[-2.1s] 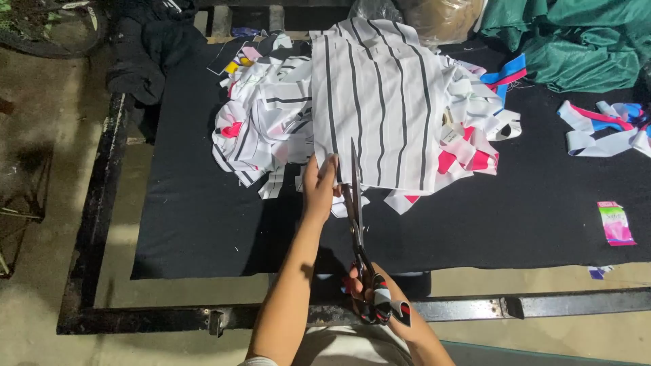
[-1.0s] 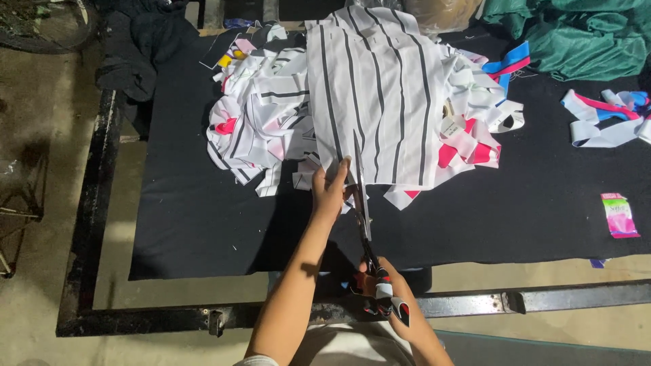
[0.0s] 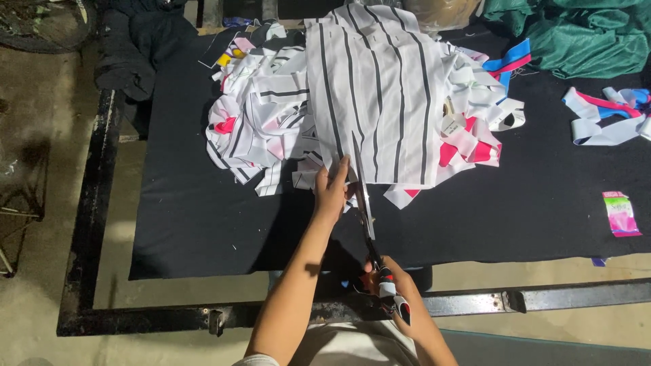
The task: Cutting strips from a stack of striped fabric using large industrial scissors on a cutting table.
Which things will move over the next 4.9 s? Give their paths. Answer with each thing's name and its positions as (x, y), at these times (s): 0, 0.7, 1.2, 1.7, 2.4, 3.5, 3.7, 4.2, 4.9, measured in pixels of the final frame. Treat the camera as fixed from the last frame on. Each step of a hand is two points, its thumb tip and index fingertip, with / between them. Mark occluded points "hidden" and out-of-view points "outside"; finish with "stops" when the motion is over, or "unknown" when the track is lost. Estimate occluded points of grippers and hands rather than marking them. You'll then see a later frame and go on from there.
large scissors with cloth-wrapped handles: (369, 236) (371, 235) (372, 234) (375, 234) (459, 243) (377, 245) (371, 241) (371, 232) (374, 231)
left hand: (347, 160)/(346, 163) (346, 160)/(349, 164) (346, 160)/(347, 169) (346, 159)/(348, 165) (326, 154)/(319, 168) (333, 149)/(328, 172) (335, 157)/(342, 156) (343, 162)/(339, 163) (350, 163)/(350, 164)
right hand: (383, 292)/(368, 264) (388, 284)/(370, 281) (380, 282)/(373, 279) (379, 274)/(377, 280) (488, 293)/(465, 268) (407, 327)/(371, 316) (387, 285)/(367, 279) (392, 274)/(369, 280) (387, 270)/(373, 277)

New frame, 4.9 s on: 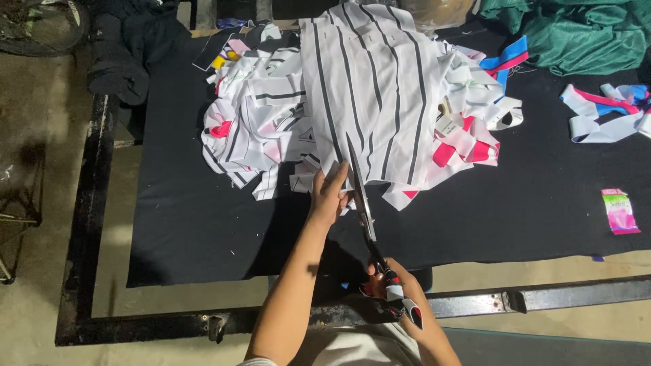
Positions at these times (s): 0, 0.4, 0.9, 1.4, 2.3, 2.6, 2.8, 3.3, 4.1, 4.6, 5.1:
large scissors with cloth-wrapped handles: (370, 236) (370, 234) (363, 226) (362, 225) (362, 228) (365, 229) (367, 228) (435, 249) (470, 171) (469, 160) (469, 160)
white fabric with black stripes: (371, 102) (371, 102) (371, 102) (370, 102) (369, 102) (370, 103) (370, 102) (370, 102) (370, 103) (371, 99) (362, 114)
left hand: (346, 166)/(346, 167) (348, 168)/(346, 166) (350, 169)/(345, 170) (350, 169)/(350, 167) (350, 171)/(348, 169) (351, 170)/(348, 167) (350, 170)/(348, 166) (311, 156)/(315, 176) (337, 157)/(334, 160) (330, 148)/(329, 157) (326, 166)/(329, 168)
right hand: (384, 276)/(370, 282) (381, 276)/(367, 279) (385, 272)/(365, 267) (379, 270)/(368, 267) (392, 284)/(371, 273) (396, 286)/(373, 276) (394, 280)/(372, 273) (479, 316)/(462, 276) (439, 193)/(463, 173) (414, 173)/(413, 169) (440, 163)/(432, 171)

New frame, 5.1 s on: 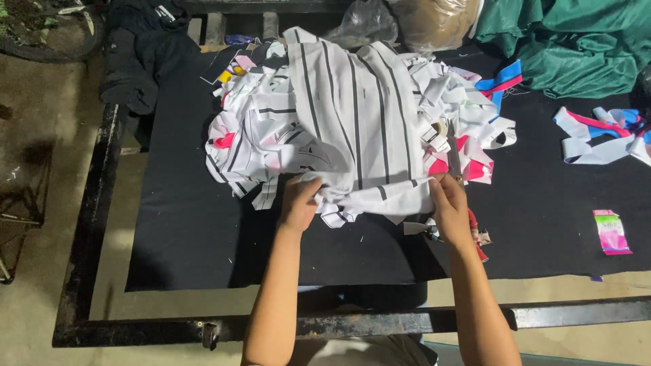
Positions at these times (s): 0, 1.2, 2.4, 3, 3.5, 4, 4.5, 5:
large scissors with cloth-wrapped handles: (458, 178) (458, 178) (458, 178) (457, 185) (456, 188) (458, 187) (472, 197) (401, 235)
left hand: (325, 179)/(328, 182) (320, 157)/(317, 155) (346, 167)/(334, 168) (340, 166)/(334, 165) (344, 167)/(340, 171) (339, 162)/(340, 168) (332, 164)/(320, 164) (328, 159)/(329, 166)
right hand: (435, 180)/(428, 188) (423, 181)/(423, 171) (445, 182)/(449, 176) (450, 218)/(464, 217) (446, 226)/(463, 222) (456, 222)/(459, 223) (454, 254)/(454, 249) (437, 280)/(387, 282)

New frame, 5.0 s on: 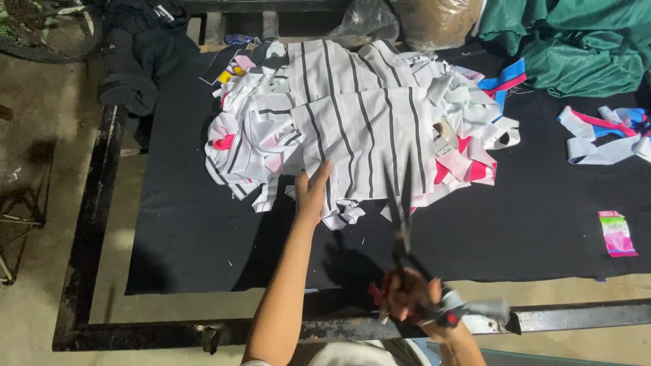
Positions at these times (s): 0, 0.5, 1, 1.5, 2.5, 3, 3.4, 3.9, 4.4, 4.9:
large scissors with cloth-wrapped handles: (402, 244) (370, 265) (369, 262) (363, 250) (348, 220) (347, 218) (345, 219) (346, 220) stops
right hand: (439, 285)/(388, 286) (384, 310)/(370, 302) (375, 301)/(366, 308) (370, 285)/(364, 289) (365, 252)/(356, 258) (364, 252)/(357, 258) (358, 251)/(363, 263) (362, 252)/(368, 265) stops

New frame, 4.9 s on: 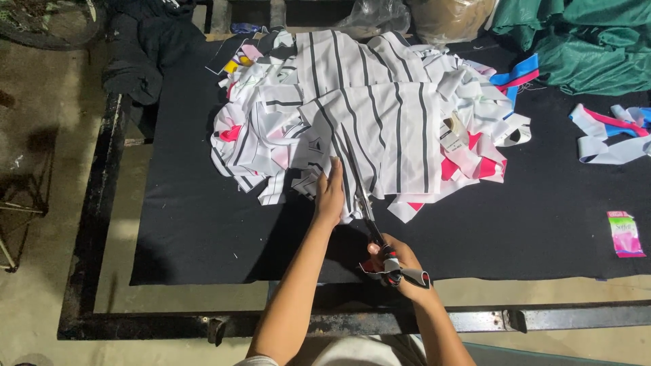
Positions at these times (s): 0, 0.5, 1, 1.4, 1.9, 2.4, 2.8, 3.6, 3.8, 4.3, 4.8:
large scissors with cloth-wrapped handles: (368, 213) (387, 237) (484, 211) (489, 199) (504, 202) stops
white fabric with black stripes: (371, 122) (369, 121) (373, 122) (373, 124) (372, 126) (374, 125) (370, 133) (384, 92) (370, 113) (374, 119) (375, 119)
left hand: (335, 159)/(331, 162) (327, 158)/(338, 167) (329, 160)/(333, 152) (335, 162)/(340, 156) (347, 167)/(335, 172) (336, 156)/(335, 154) (366, 199)/(357, 194) (336, 100)/(335, 102) (339, 138)/(331, 135) (348, 154)/(335, 155) (342, 161)/(331, 161)
right hand: (370, 245)/(379, 260) (401, 278)/(391, 281) (471, 237)/(486, 255) (472, 240)/(497, 238) (423, 210)/(448, 190) (419, 192)/(418, 184) (449, 189)/(438, 192) (466, 100)/(466, 80) (436, 159)/(432, 137) (432, 163)/(428, 157) (380, 197)/(387, 177)

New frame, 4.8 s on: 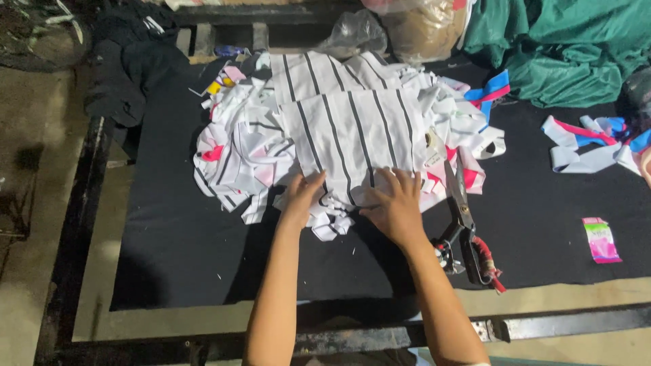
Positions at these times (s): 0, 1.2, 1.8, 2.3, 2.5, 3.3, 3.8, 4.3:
large scissors with cloth-wrapped handles: (466, 216) (466, 216) (456, 211) (462, 216) (460, 219) (402, 260) (373, 273) (353, 276)
left hand: (323, 178)/(313, 178) (331, 178)/(330, 193) (327, 173)/(324, 188) (329, 175)/(332, 180) (326, 173)/(328, 181) (324, 172)/(320, 194) (323, 172)/(308, 195) (319, 172)/(330, 166)
right hand: (362, 213)/(368, 193) (432, 221)/(447, 217) (443, 253)/(470, 258) (452, 260)/(470, 257) (459, 249)/(455, 251) (436, 302)/(404, 281) (397, 315)/(391, 301) (399, 327)/(365, 285)

